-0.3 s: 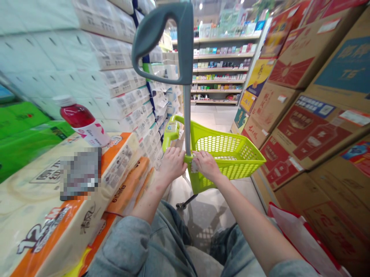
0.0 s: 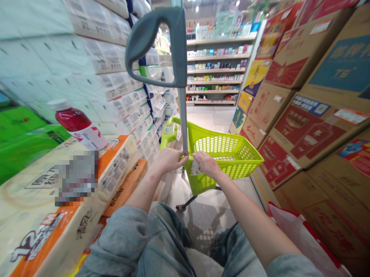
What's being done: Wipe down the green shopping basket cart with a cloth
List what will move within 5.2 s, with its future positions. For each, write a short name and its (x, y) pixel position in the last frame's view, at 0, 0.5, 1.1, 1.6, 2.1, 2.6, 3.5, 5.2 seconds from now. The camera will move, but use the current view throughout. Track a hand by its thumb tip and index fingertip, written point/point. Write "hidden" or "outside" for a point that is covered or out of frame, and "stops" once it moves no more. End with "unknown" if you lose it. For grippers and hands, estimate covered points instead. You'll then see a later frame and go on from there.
green shopping basket cart: (213, 154) (213, 154) (216, 153) (222, 152) (224, 152) (222, 151) stops
crumpled white cloth: (195, 165) (191, 166) (204, 163) (212, 167) (224, 163) (221, 163) (209, 177) (217, 180)
left hand: (187, 157)/(181, 157) (193, 157)/(180, 160) (195, 159)/(185, 161) (214, 160)/(203, 163) (213, 158)/(204, 162) (212, 158)/(202, 161) (216, 157)/(206, 160) (213, 157)/(202, 161)
right hand: (196, 157)/(192, 156) (194, 155)/(195, 159) (206, 153)/(205, 160) (218, 160)/(214, 155) (228, 155)/(223, 155) (215, 169)/(220, 159) (209, 171)/(210, 174) (217, 184)/(213, 181)

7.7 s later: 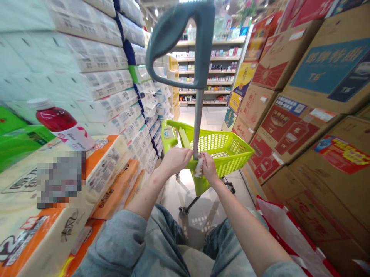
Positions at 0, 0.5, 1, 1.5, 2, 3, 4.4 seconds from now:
crumpled white cloth: (199, 165) (194, 168) (193, 153) (194, 142) (196, 136) (199, 118) (199, 158)
left hand: (193, 153)/(187, 157) (184, 151)/(181, 158) (184, 151)/(182, 159) (186, 151)/(183, 158) (185, 151)/(183, 160) (183, 149)/(184, 160) (188, 149)/(189, 160)
right hand: (202, 156)/(198, 157) (199, 159)/(197, 156) (196, 149)/(199, 141) (193, 139)/(197, 136) (201, 126)/(197, 132) (195, 116)/(203, 105) (200, 153)/(197, 156)

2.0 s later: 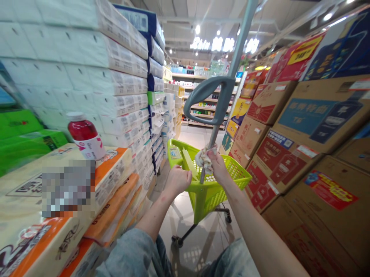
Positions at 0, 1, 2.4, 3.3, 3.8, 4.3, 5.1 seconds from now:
green shopping basket cart: (210, 173) (211, 175) (213, 173) (214, 168) (209, 166) (207, 167) (204, 167)
crumpled white cloth: (204, 158) (208, 144) (202, 179) (223, 175) (226, 175) (225, 185) (228, 184)
left hand: (191, 171)/(187, 179) (189, 168)/(188, 179) (194, 169)/(193, 180) (215, 177)/(213, 184) (203, 164)/(201, 170) (204, 163)/(201, 170) (210, 166)/(206, 170)
right hand: (210, 151)/(205, 155) (205, 142)/(212, 134) (204, 175)/(200, 177) (225, 171)/(218, 176) (228, 175)/(223, 178) (220, 194)/(224, 181) (228, 189)/(231, 180)

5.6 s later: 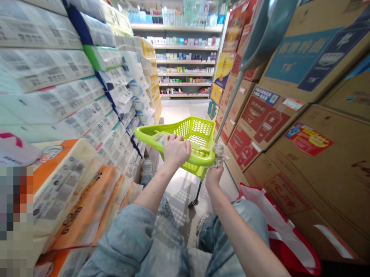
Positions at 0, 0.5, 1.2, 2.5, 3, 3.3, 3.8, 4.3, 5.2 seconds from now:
crumpled white cloth: (219, 155) (215, 165) (224, 155) (205, 153) (203, 145) (205, 147) (209, 160) (208, 144) (197, 138)
left hand: (190, 141)/(187, 147) (190, 141)/(188, 147) (195, 141)/(193, 147) (177, 133)/(175, 140) (182, 135)/(179, 140) (186, 136)/(182, 141) (181, 135)/(178, 143) (183, 136)/(179, 143) (173, 139)/(170, 146)
right hand: (213, 162)/(213, 152) (215, 164)/(211, 163) (223, 164)/(219, 156) (203, 156)/(203, 151) (198, 148)/(202, 151) (197, 152)/(203, 145) (205, 140)/(209, 149) (196, 159)/(202, 144) (194, 134)/(195, 141)

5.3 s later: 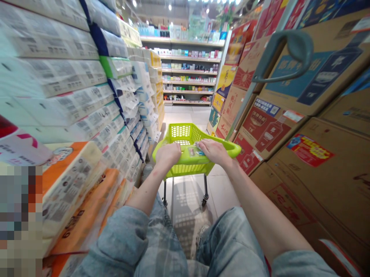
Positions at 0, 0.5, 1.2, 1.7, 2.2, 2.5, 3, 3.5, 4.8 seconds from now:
crumpled white cloth: (200, 145) (190, 147) (198, 151) (229, 148) (208, 143) (204, 144) (207, 146) (202, 146) (194, 157)
left hand: (179, 144)/(176, 151) (178, 143)/(176, 146) (179, 141)/(176, 146) (185, 143)/(181, 147) (187, 144)/(184, 147) (194, 146)/(191, 149) (187, 149)/(185, 156) (179, 144)/(183, 149) (182, 147)/(190, 152)
right hand: (198, 143)/(198, 147) (186, 144)/(189, 150) (196, 167)/(188, 158) (226, 157)/(225, 146) (208, 147)/(204, 141) (206, 141)/(207, 147) (208, 142)/(207, 147) (203, 157)/(197, 151) (193, 156)/(197, 160)

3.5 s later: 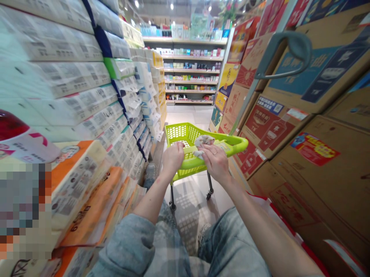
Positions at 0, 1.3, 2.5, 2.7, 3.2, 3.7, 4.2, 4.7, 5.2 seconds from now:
crumpled white cloth: (203, 144) (196, 155) (209, 169) (208, 168) (212, 160) (211, 161) (204, 160) (220, 167) (213, 173)
left hand: (180, 143)/(184, 147) (183, 145)/(192, 150) (191, 148)/(198, 150) (187, 147)/(193, 150) (190, 152)/(195, 156) (192, 153)/(196, 157) (194, 155)/(199, 157) (194, 157)/(199, 157) (189, 157)/(196, 157)
right hand: (204, 155)/(198, 149) (195, 155)/(198, 159) (203, 173)/(206, 163) (204, 166)/(208, 164) (204, 172)/(206, 163) (201, 167)/(202, 162) (205, 161)/(205, 161) (217, 160)/(216, 164) (214, 165)/(213, 170)

